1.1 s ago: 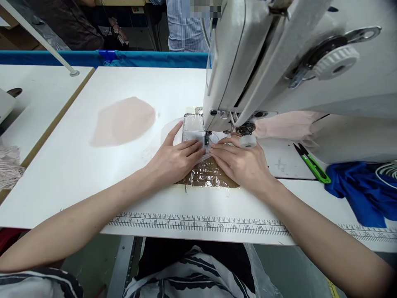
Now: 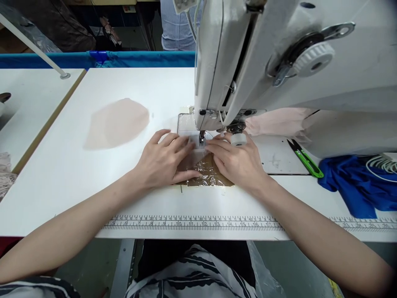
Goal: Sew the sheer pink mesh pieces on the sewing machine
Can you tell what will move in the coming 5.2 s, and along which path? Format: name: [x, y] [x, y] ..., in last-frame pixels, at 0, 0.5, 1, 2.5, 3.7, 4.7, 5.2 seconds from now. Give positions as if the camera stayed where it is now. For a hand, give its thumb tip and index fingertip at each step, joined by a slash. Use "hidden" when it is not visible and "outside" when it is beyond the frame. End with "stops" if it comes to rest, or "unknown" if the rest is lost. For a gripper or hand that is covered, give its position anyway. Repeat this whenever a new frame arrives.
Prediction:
sheer pink mesh piece: [198, 151] [196, 155] [201, 155] [202, 148] [200, 146] [199, 143] [197, 139]
left hand: [201, 173]/[195, 146] [184, 148]/[199, 144] [187, 155]/[202, 151] [190, 156]/[202, 147] [189, 157]/[201, 147] [191, 158]/[203, 148] [191, 150]/[200, 140]
right hand: [217, 148]/[206, 148] [211, 164]/[195, 159] [216, 155]/[208, 143] [208, 155]/[205, 154] [209, 160]/[204, 164] [205, 163]/[200, 160] [204, 159]/[201, 150]

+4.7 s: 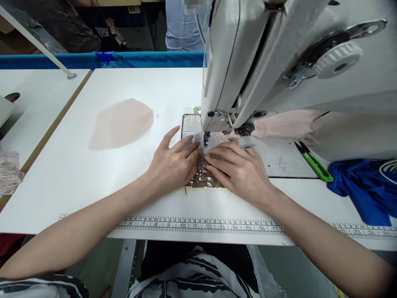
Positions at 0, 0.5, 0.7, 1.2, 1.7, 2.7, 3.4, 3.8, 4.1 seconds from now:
sheer pink mesh piece: [203, 144] [202, 140] [202, 140] [202, 139] [205, 168] [181, 237] [122, 120] [125, 124] [125, 128]
left hand: [195, 159]/[207, 150] [196, 151]/[205, 141] [197, 151]/[204, 137] [197, 150]/[201, 135] [200, 161]/[195, 162] [164, 216]/[176, 195] [111, 93]/[118, 100] [113, 107]/[118, 104] [114, 111]/[119, 107]
right hand: [210, 164]/[205, 161] [208, 161]/[206, 152] [209, 157]/[206, 149] [218, 151]/[213, 144] [222, 169]/[217, 165] [181, 197]/[178, 204] [135, 116]/[133, 96] [146, 130]/[139, 115] [151, 136]/[144, 114]

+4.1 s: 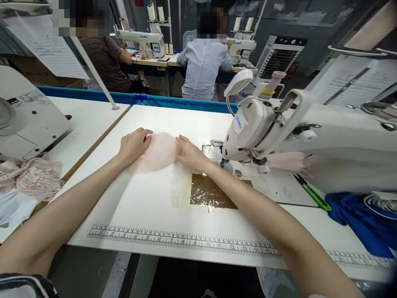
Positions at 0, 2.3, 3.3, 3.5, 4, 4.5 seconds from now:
sheer pink mesh piece: hidden [276, 158] [293, 160] [303, 201] [279, 244] [248, 260]
left hand: [151, 137]/[153, 134] [224, 177]/[223, 176] [290, 171]/[286, 156] [292, 172]/[290, 155] [284, 238]/[260, 234] [227, 199]/[223, 233]
right hand: [180, 159]/[175, 142] [299, 158]/[292, 155] [312, 175]/[299, 166] [308, 226]/[303, 229] [261, 210]/[262, 209] [239, 205]/[232, 200]

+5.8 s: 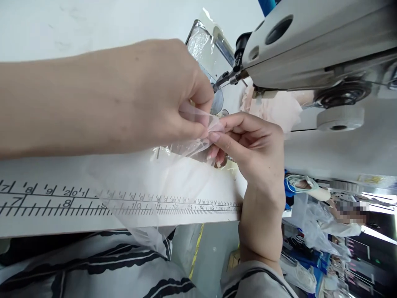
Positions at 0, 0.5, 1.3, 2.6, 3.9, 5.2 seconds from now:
sheer pink mesh piece: [164, 178] [172, 176] [178, 171] [189, 170] [189, 155] [196, 139]
right hand: [209, 133]/[211, 132] [210, 129]/[217, 131] [231, 133]/[232, 130] [233, 152]/[224, 158] [218, 110]/[205, 108] [230, 126]/[216, 108]

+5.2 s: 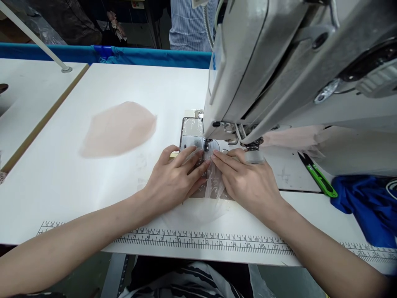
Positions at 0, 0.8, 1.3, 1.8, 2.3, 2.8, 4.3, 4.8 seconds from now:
sheer pink mesh piece: [210, 182] [211, 181] [209, 179] [211, 177] [211, 161] [208, 160] [211, 164] [208, 165]
left hand: [205, 173]/[210, 161] [203, 170]/[211, 157] [196, 209]/[198, 190] [193, 169]/[200, 179] [205, 163]/[185, 175] [201, 162]/[194, 168] [199, 168]/[210, 158] [199, 176]/[211, 171]
right hand: [227, 166]/[212, 157] [225, 163]/[213, 154] [223, 185]/[216, 179] [223, 183]/[220, 181] [233, 162]/[221, 160] [232, 162]/[219, 159] [223, 163]/[214, 163] [218, 169]/[212, 172]

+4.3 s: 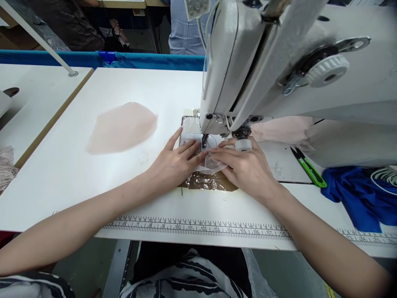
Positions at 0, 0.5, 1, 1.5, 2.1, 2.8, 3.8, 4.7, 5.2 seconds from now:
sheer pink mesh piece: [208, 157] [205, 158] [205, 152] [206, 154] [205, 158] [204, 153] [203, 149] stops
left hand: [197, 161]/[208, 153] [197, 168]/[209, 164] [202, 152]/[205, 156] [199, 160]/[205, 158] [195, 170]/[204, 161] [195, 162]/[204, 154] [193, 162]/[202, 156] [193, 155]/[202, 150] [194, 155]/[202, 147]
right hand: [220, 157]/[211, 157] [215, 161]/[210, 165] [215, 153]/[207, 154] [213, 156]/[205, 157] [214, 165]/[210, 168] [214, 159]/[209, 161] [214, 158]/[207, 162] [213, 153]/[207, 155] [213, 152]/[208, 152]

